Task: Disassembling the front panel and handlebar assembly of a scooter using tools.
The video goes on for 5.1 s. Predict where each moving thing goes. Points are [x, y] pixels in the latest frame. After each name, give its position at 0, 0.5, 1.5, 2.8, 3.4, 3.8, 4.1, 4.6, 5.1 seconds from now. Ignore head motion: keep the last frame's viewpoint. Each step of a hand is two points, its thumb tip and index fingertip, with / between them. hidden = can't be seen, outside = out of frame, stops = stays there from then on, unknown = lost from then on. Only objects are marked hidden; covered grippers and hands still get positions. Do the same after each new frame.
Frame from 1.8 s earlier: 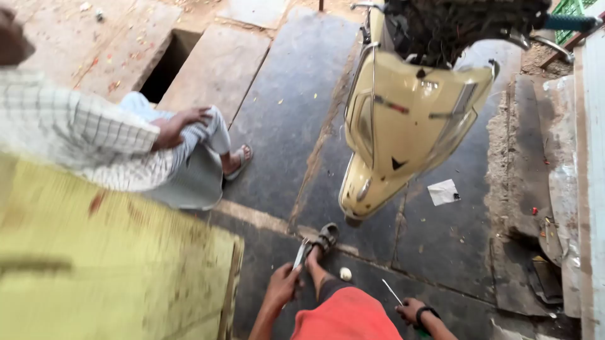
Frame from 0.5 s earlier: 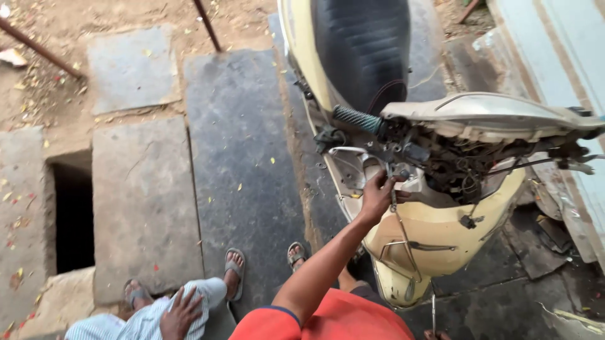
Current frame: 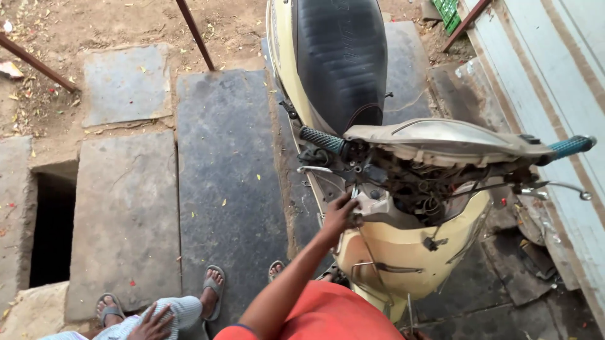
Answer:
green-handled screwdriver: [412, 324] [412, 303] [426, 325] [422, 316] [409, 319] [407, 305] [415, 315] [421, 319] [422, 281]
silver spanner: [354, 194] [271, 136] hidden hidden hidden hidden hidden hidden hidden
scooter handlebar assembly with speedometer cover: [444, 151] [444, 151] [432, 155] [453, 159] [465, 158] stops
left hand: [356, 200]/[359, 202] [269, 147]/[271, 154] [329, 247]/[332, 251] [340, 245]/[344, 239] [342, 239]/[345, 233] [351, 221]/[352, 220] [353, 222]/[351, 221] [346, 229]/[344, 230] [351, 235]/[351, 231]

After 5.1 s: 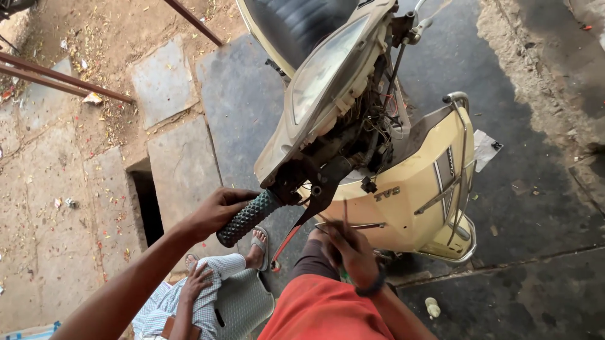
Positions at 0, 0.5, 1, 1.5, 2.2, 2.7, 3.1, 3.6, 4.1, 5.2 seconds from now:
green-handled screwdriver: [346, 241] [337, 241] [328, 242] [329, 248] [330, 267] [374, 253] [394, 228] [386, 208] [323, 263] [245, 243]
silver spanner: hidden hidden [275, 235] [280, 232] [298, 262] [355, 240] [356, 214] [343, 202] hidden [282, 219]
left hand: [252, 202]/[264, 197] [277, 239]/[281, 235] [267, 245]/[276, 240] [275, 250]/[273, 235] [301, 264]/[299, 262] [351, 236]/[355, 230] [293, 217]/[299, 215] [288, 227]/[299, 217] [268, 243]/[276, 227] [266, 191]/[258, 146]
right hand: [329, 231]/[326, 241] [309, 217]/[305, 221] [321, 227]/[323, 226] [318, 235]/[311, 233] [324, 270]/[327, 250] [383, 254]/[377, 246] [382, 221]/[373, 232] [372, 203]/[366, 212] [326, 281]/[323, 276] [267, 223]/[253, 217]

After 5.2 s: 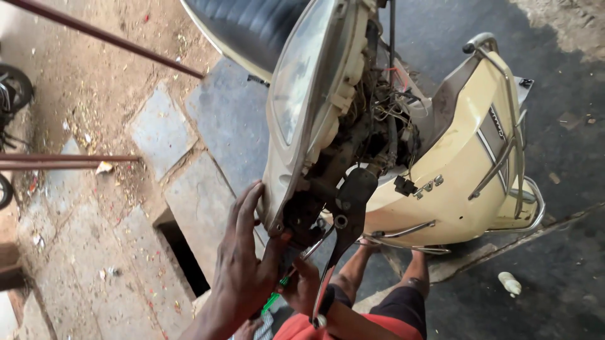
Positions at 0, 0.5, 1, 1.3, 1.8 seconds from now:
green-handled screwdriver: [282, 286] [278, 299] [274, 311] [283, 302] [296, 287]
left hand: [283, 233]/[256, 183] [271, 226]/[254, 183] stops
right hand: [299, 255]/[281, 252] [297, 254]/[265, 243] [293, 289]/[272, 295] [285, 269]/[273, 278] [290, 262]/[286, 269]

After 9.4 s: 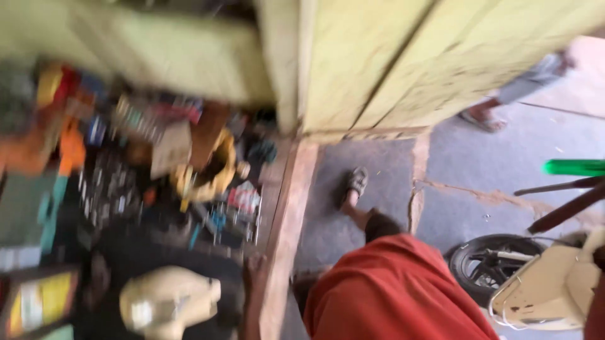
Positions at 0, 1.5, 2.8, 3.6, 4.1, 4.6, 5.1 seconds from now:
green-handled screwdriver: [572, 167] hidden outside hidden hidden hidden outside
dark red T-handle socket wrench: [565, 200] outside outside outside hidden hidden hidden
left hand: [265, 259]/[257, 258] outside outside outside outside outside outside

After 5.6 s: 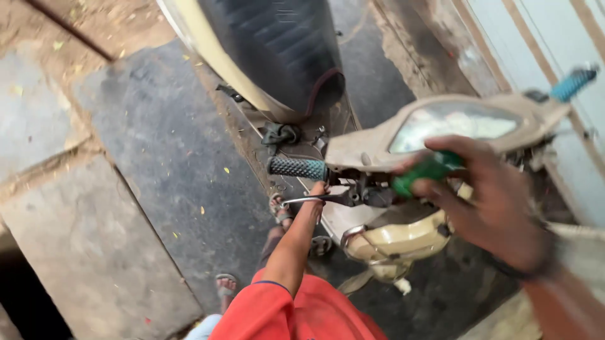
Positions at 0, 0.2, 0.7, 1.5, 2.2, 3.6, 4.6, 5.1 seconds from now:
green-handled screwdriver: [421, 177] [381, 176] [373, 166] hidden hidden [356, 148] [375, 138] [375, 145]
left hand: [327, 180]/[327, 186] [337, 178]/[340, 183] [334, 177]/[333, 178] [329, 174]/[331, 181] [321, 169]/[331, 182] [301, 181]/[314, 169] [310, 184]/[318, 190] [331, 189]/[343, 190]
right hand: [419, 186]/[430, 141] [392, 179]/[385, 159] [377, 165]/[370, 153] [384, 169]/[370, 156] [359, 147]/[358, 129] [371, 149]/[353, 142] [397, 131]/[371, 135] [399, 139]/[375, 141]

